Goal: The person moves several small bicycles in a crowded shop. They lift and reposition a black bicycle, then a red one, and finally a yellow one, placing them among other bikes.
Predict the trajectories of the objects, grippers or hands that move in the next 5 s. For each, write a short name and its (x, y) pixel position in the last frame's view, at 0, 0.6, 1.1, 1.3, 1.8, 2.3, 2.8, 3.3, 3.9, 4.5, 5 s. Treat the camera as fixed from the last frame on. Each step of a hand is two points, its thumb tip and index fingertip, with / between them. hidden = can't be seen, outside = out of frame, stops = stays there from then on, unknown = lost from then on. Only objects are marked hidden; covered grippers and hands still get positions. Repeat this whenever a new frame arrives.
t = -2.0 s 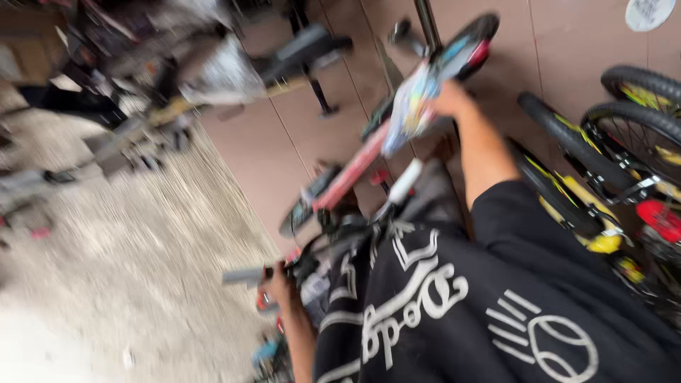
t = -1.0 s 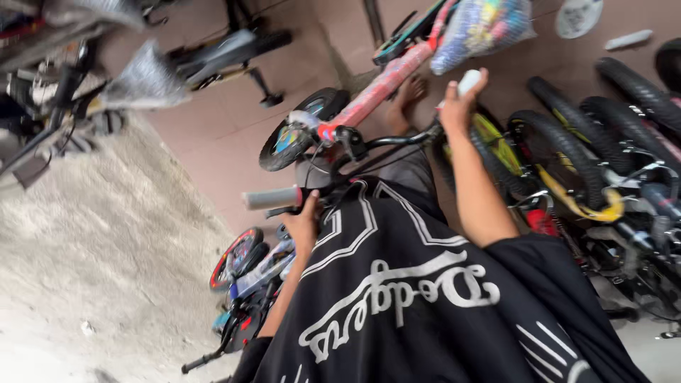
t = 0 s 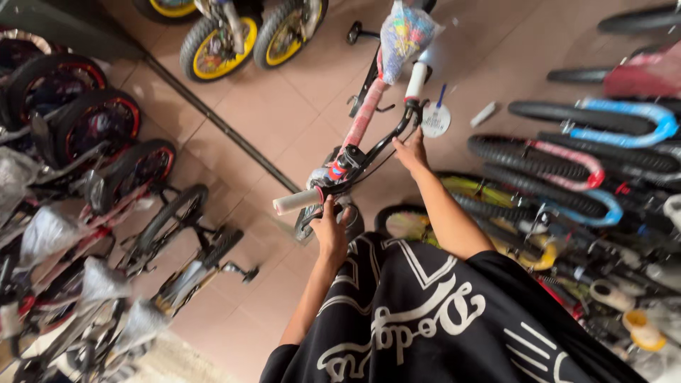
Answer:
small red bicycle with colorful saddle: (364, 117) (368, 91) (366, 89) (364, 95) (358, 89) (327, 67) (338, 43) (345, 39) (313, 43) (319, 35) (319, 35)
left hand: (329, 198)/(331, 198) (294, 161)/(291, 168) (292, 167)/(263, 197) (298, 182)/(272, 224) (286, 182)/(266, 215) (248, 158)/(213, 199) (247, 108)/(216, 144) (254, 119)/(232, 140) (232, 72)/(196, 104) (320, 162)/(307, 192) (397, 189)/(401, 203)
right hand: (390, 133)/(421, 114) (380, 130)/(380, 137) outside (393, 3)/outside outside outside outside outside (368, 33)/(371, 23) outside (283, 42)/(275, 28)

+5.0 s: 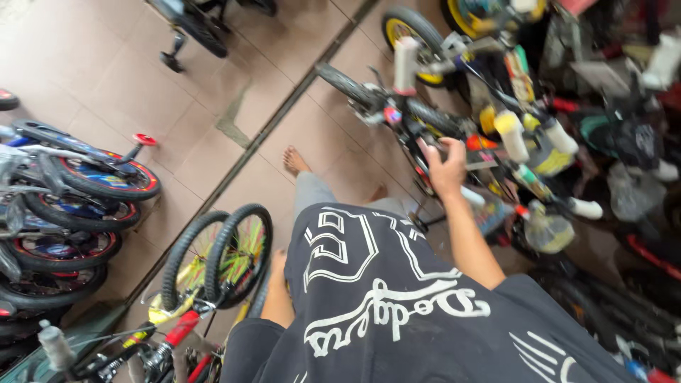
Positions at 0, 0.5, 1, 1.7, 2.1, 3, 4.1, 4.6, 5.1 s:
small red bicycle with colorful saddle: (431, 160) (430, 161) (418, 162) (400, 143) (414, 158) (417, 161) (433, 164) stops
left hand: (297, 243)/(283, 245) (185, 133)/(173, 127) (342, 98)/(359, 91) (356, 58)/(359, 63) (366, 71)/(366, 75) (362, 99)/(360, 101) (369, 100)/(380, 57) (272, 181)/(251, 174) (214, 128)/(207, 121)
right hand: (430, 147)/(441, 139) (392, 91)/(411, 88) (352, 123)/(372, 120) (435, 187)/(437, 206) (440, 191)/(443, 208) (453, 194)/(459, 209) (486, 114)/(519, 96) (454, 59)/(492, 26) (380, 119)/(384, 116)

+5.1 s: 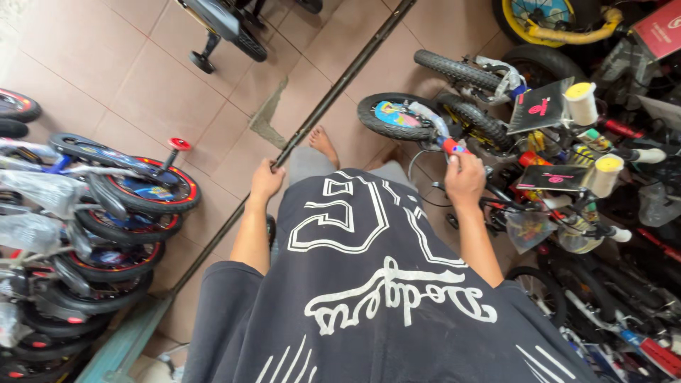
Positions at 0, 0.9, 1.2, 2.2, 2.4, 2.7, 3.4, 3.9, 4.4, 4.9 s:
small yellow bicycle with bubble-wrapped saddle: (218, 21) (218, 21) (218, 21) outside outside outside outside outside outside (91, 58)
left hand: (287, 162)/(276, 152) (144, 89)/(140, 87) outside outside outside outside outside outside outside outside
right hand: (450, 157)/(453, 153) (334, 87)/(343, 89) (216, 110)/(214, 106) outside outside (11, 111)/(17, 115) (142, 131)/(141, 140) outside/(174, 7) outside/(183, 28) (166, 36)/(202, 63)

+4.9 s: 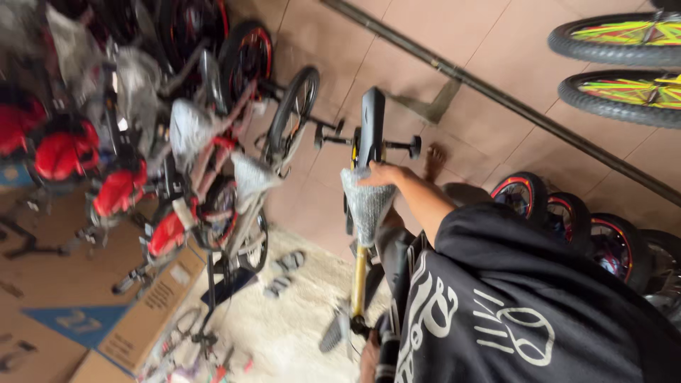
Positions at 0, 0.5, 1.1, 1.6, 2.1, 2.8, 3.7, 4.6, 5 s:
small yellow bicycle with bubble-wrapped saddle: (364, 234) (398, 204) (401, 123) (414, 71) outside outside outside outside outside
left hand: (393, 331)/(369, 321) (406, 310)/(378, 297) (412, 237)/(377, 218) (413, 146)/(377, 146) (532, 17)/(477, 25) outside outside outside outside
right hand: (352, 186)/(372, 161) (411, 145)/(438, 131) (463, 31)/(496, 20) outside outside outside outside outside outside

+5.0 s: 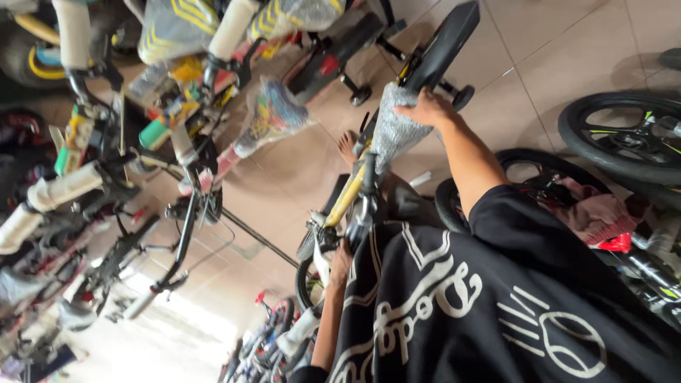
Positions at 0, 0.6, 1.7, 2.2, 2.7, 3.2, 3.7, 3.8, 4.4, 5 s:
small yellow bicycle with bubble-wrapped saddle: (362, 170) (351, 165) (360, 163) (341, 119) (336, 132) (322, 147) (312, 151) (309, 151) (317, 146) (313, 151)
left hand: (365, 242)/(346, 235) (345, 244)/(319, 233) (336, 248)/(327, 229) (346, 213)/(322, 184) (348, 195)/(317, 181) (274, 241)/(251, 233) (249, 250)/(233, 245) (213, 252)/(194, 250) (169, 249)/(177, 242) (167, 242)/(168, 239)
right hand: (384, 108)/(423, 81) (390, 108)/(428, 94) (425, 102)/(459, 86) (403, 64)/(429, 57) (361, 125)/(392, 107) (346, 136)/(374, 107) (328, 127)/(362, 92) (328, 128)/(362, 93) (340, 131)/(374, 97) (335, 137)/(368, 102)

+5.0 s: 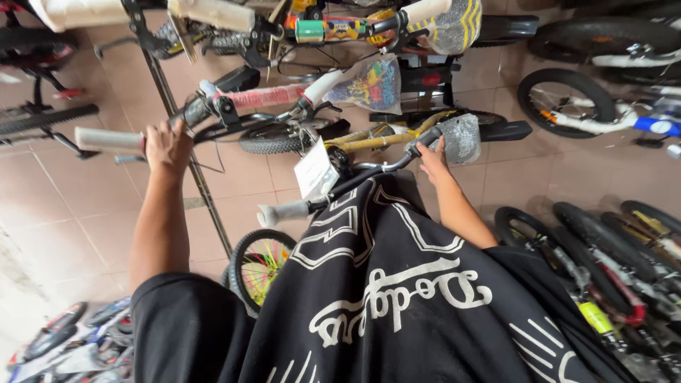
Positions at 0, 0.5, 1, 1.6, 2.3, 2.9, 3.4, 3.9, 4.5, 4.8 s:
small yellow bicycle with bubble-wrapped saddle: (383, 138) (383, 153) (383, 153) (388, 142) (391, 141) (385, 143) (401, 136) (390, 144) (386, 146) (382, 146)
red bicycle with yellow-striped saddle: (356, 21) (356, 21) (356, 21) (356, 21) (356, 21) (356, 21) (356, 21) (397, 48) (427, 49) (425, 46)
left hand: (183, 141)/(183, 139) (217, 149)/(205, 129) (240, 174)/(226, 172) (286, 190)/(270, 186) (372, 178)/(358, 172) (380, 172)/(371, 170) (402, 163)/(390, 166) (408, 159)/(402, 156) (411, 155)/(401, 149) (410, 156)/(401, 150)
right hand: (413, 138)/(443, 127) (397, 176)/(412, 158) (417, 223)/(425, 220) (434, 160)/(434, 160) (516, 156)/(515, 159) (504, 119)/(504, 117) (488, 38)/(481, 48) (462, 25)/(452, 26) (464, 14)/(453, 24) (469, 11)/(460, 24)

